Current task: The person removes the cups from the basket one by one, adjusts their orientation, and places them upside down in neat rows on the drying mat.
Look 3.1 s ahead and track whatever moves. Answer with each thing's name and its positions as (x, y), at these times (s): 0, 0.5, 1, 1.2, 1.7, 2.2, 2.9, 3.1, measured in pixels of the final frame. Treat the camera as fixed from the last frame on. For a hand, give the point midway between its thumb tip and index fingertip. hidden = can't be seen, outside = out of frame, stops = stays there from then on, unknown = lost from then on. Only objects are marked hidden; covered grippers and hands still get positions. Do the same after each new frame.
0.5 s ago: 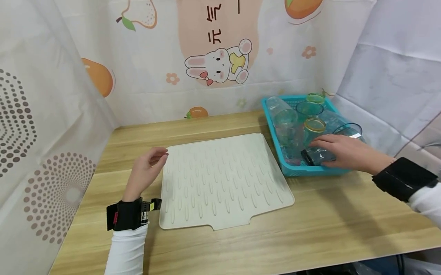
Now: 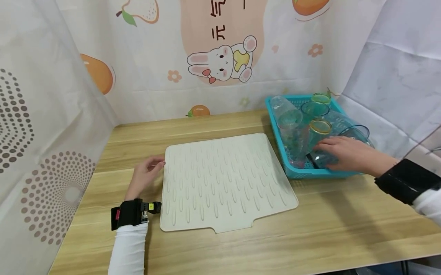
smoky gray glass: (338, 154) (335, 152) (336, 152) (336, 152) (348, 149) (339, 138) (282, 91) hidden
left hand: (166, 162) (166, 165) (165, 167) (166, 168) (170, 175) stops
right hand: (326, 159) (326, 160) (327, 155) (329, 153) (339, 151) (343, 138) (296, 80) unknown

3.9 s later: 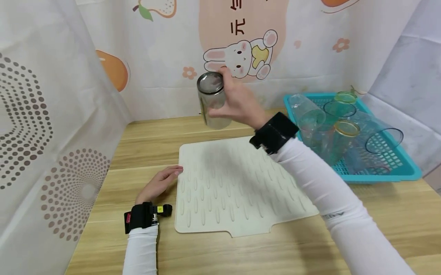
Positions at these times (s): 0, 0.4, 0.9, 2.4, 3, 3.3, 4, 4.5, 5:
smoky gray glass: (214, 100) (194, 119) (190, 133) (190, 140) stops
left hand: (183, 172) (184, 172) (185, 173) (186, 176) (187, 177) stops
right hand: (214, 91) (197, 111) (191, 125) (191, 132) (204, 113) (217, 101) (286, 81) (336, 81) (371, 93)

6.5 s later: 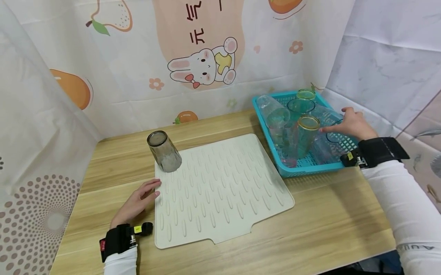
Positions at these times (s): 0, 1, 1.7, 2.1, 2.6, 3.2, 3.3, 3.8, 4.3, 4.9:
pale blue glass: (331, 123) (332, 123) (338, 108) (325, 97) (297, 90) (273, 95) (270, 96) (252, 107) (240, 118) (228, 133)
right hand: (340, 118) (342, 121) (350, 107) (341, 95) (313, 88) (288, 92) (285, 93) (265, 103) (254, 116) (242, 131)

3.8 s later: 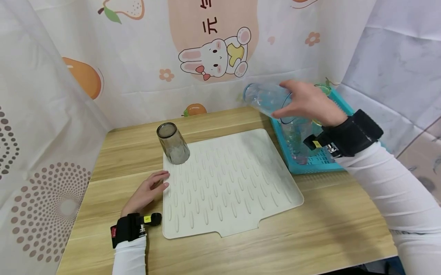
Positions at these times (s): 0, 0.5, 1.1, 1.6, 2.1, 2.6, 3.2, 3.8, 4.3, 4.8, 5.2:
pale blue glass: (269, 101) (256, 112) (242, 128) (235, 136) (227, 144) (220, 148) (210, 154) (211, 156) (214, 157) (218, 155) (220, 152)
left hand: (172, 181) (172, 181) (171, 179) (171, 177) (171, 173) (184, 146) (194, 141) (198, 140) (200, 141) (206, 138) (212, 134)
right hand: (280, 98) (268, 111) (254, 127) (246, 136) (239, 144) (233, 150) (224, 157) (224, 159) (227, 161) (230, 157) (233, 155)

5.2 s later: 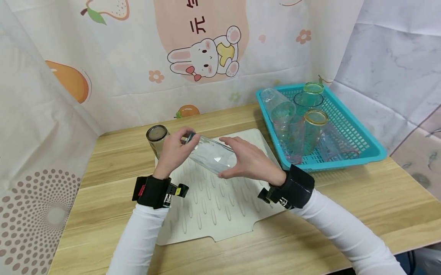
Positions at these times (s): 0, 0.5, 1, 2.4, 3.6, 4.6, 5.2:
pale blue glass: (210, 154) (210, 145) (205, 138) (208, 139) (206, 136) stops
left hand: (201, 136) (204, 125) (205, 117) (216, 120) (201, 110) (139, 139) (132, 159)
right hand: (223, 157) (232, 159) (239, 163) (246, 169) (243, 171) (252, 156) (285, 129)

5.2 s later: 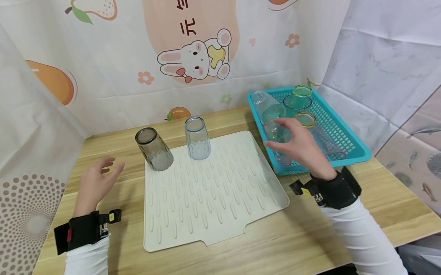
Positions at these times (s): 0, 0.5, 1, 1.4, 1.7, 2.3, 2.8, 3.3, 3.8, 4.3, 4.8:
amber yellow glass: (302, 131) (302, 131) (300, 133) (300, 133) (300, 133) (300, 133) (305, 130) (305, 112) (294, 94) (270, 93) (246, 102)
left hand: (120, 162) (131, 172) (138, 175) stops
right hand: (275, 131) (306, 114) (313, 112) (310, 115) (309, 117) (306, 118) (314, 112) (319, 92) (306, 71) (276, 68) (249, 82)

